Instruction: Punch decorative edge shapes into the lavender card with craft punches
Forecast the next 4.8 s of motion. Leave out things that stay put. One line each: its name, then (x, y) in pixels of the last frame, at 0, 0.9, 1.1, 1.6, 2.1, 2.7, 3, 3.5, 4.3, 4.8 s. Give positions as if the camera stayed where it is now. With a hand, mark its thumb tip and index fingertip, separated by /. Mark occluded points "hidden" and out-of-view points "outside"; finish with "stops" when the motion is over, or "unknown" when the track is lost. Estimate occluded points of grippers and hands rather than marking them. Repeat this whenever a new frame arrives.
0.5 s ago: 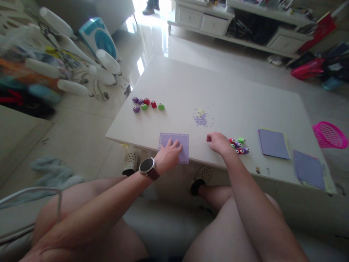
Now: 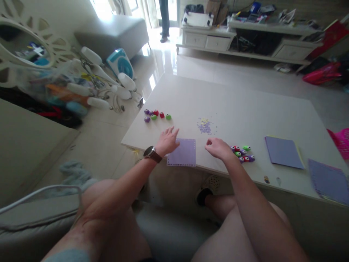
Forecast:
purple craft punch: (147, 119) (152, 121) (153, 125) (170, 132) (198, 130) (192, 131) (189, 134) (186, 134) (184, 138) (186, 137)
left hand: (178, 142)/(179, 129) (152, 130)/(151, 121) (153, 129)/(152, 124) (171, 134)/(170, 129) (197, 133)/(196, 125) (191, 136)/(193, 130) (189, 137)/(190, 134) (186, 137)/(186, 136) (182, 142)/(185, 137) (184, 141)/(185, 138)
right hand: (207, 146)/(206, 146) (205, 145)/(204, 144) (205, 145)/(203, 145) (201, 144)/(199, 144) (196, 132)/(192, 129) (192, 131)/(194, 130) (189, 133)/(193, 132) (185, 136)/(191, 135) (182, 143)/(185, 138) (183, 142)/(186, 136)

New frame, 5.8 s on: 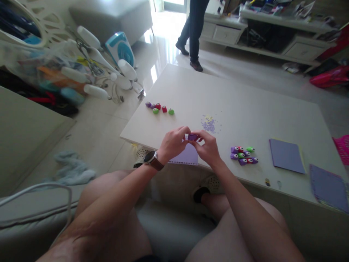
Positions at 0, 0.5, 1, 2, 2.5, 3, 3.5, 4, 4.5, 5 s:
purple craft punch: (193, 137) (193, 136) (192, 138) (192, 138) (192, 136) (195, 133) (205, 145) (205, 145) (203, 147) (202, 147)
left hand: (186, 138)/(188, 136) (189, 138)/(189, 131) (187, 138)/(189, 136) (184, 138)/(187, 138) (184, 139)/(188, 137) (190, 138)/(193, 127) (188, 168)/(196, 155) (187, 157)/(197, 151) stops
right hand: (189, 140)/(189, 135) (190, 140)/(190, 135) (192, 140)/(189, 135) (191, 140)/(189, 136) (191, 140)/(189, 136) (191, 136)/(192, 131) (201, 145)/(201, 146) (202, 148)/(202, 147) (202, 149)/(199, 148) (200, 149)/(199, 149)

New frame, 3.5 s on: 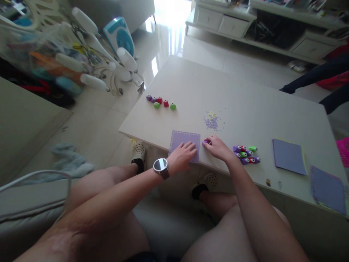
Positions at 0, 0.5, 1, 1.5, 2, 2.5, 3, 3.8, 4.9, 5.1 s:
left hand: (189, 166)/(198, 153) (188, 155)/(199, 148) (190, 155)/(198, 149) (189, 154)/(199, 149) (190, 155)/(198, 149) (194, 163)/(196, 152) (193, 162)/(197, 153) (193, 160)/(200, 145) (191, 159)/(196, 153) (189, 160)/(195, 154)
right hand: (203, 143)/(203, 143) (204, 146)/(204, 144) (204, 146)/(201, 146) (202, 147)/(201, 147) (202, 147)/(201, 147) (202, 150)/(200, 147) (201, 145)/(200, 146) (199, 144)/(201, 144) (203, 147)/(201, 145) (212, 146)/(209, 145)

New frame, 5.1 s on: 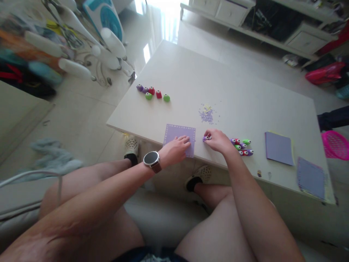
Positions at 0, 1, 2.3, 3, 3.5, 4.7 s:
purple craft punch: (206, 138) (204, 142) hidden (228, 147) stops
green craft punch: (149, 96) (149, 96) (149, 96) (149, 96) (149, 96) (175, 116)
left hand: (184, 154)/(190, 148) (184, 151)/(189, 148) (184, 151)/(189, 149) (184, 148)/(191, 145) (161, 115)/(162, 107) (175, 120)/(171, 112)
right hand: (207, 140)/(204, 138) (205, 144)/(196, 143) (211, 139)/(210, 139) (192, 138)/(192, 141) (175, 142)/(172, 145) (167, 152)/(164, 150)

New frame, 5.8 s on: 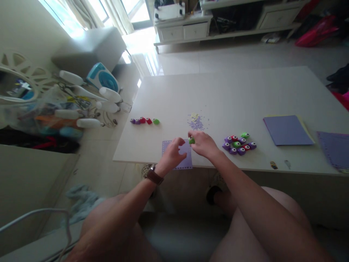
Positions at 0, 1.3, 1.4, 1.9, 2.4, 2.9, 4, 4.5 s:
green craft punch: (191, 140) (191, 148) stops
left hand: (185, 154)/(185, 145) (181, 160)/(184, 161) (181, 159)/(184, 161) (182, 159)/(184, 160) (182, 159)/(185, 160) (182, 160)/(185, 161) (182, 160)/(185, 161) (184, 163)/(186, 162)
right hand: (193, 142)/(188, 139) (195, 148)/(188, 148) stops

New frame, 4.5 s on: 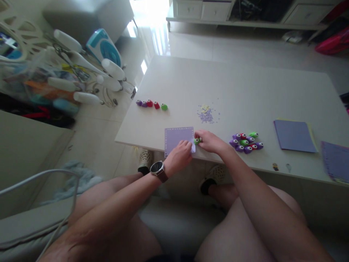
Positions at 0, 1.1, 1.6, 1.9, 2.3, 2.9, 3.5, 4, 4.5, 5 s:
green craft punch: (197, 141) (196, 141) (195, 141) (194, 141) (194, 140) (195, 140) (195, 139) (198, 136) (204, 139) (206, 142)
left hand: (189, 154)/(191, 153) (189, 155)/(193, 149) (189, 155)/(193, 148) (189, 155)/(194, 146) (189, 155)/(194, 144) (189, 156)/(196, 139) (187, 155)/(194, 138) (184, 153)/(192, 144) stops
right hand: (201, 143)/(196, 141) (195, 140)/(195, 141) (195, 140)/(195, 141) (194, 140)/(194, 140) (193, 140)/(193, 140) (195, 140)/(195, 139) (193, 140)/(195, 139) (200, 139)/(196, 137) (205, 142)/(199, 138) (207, 136)/(204, 126)

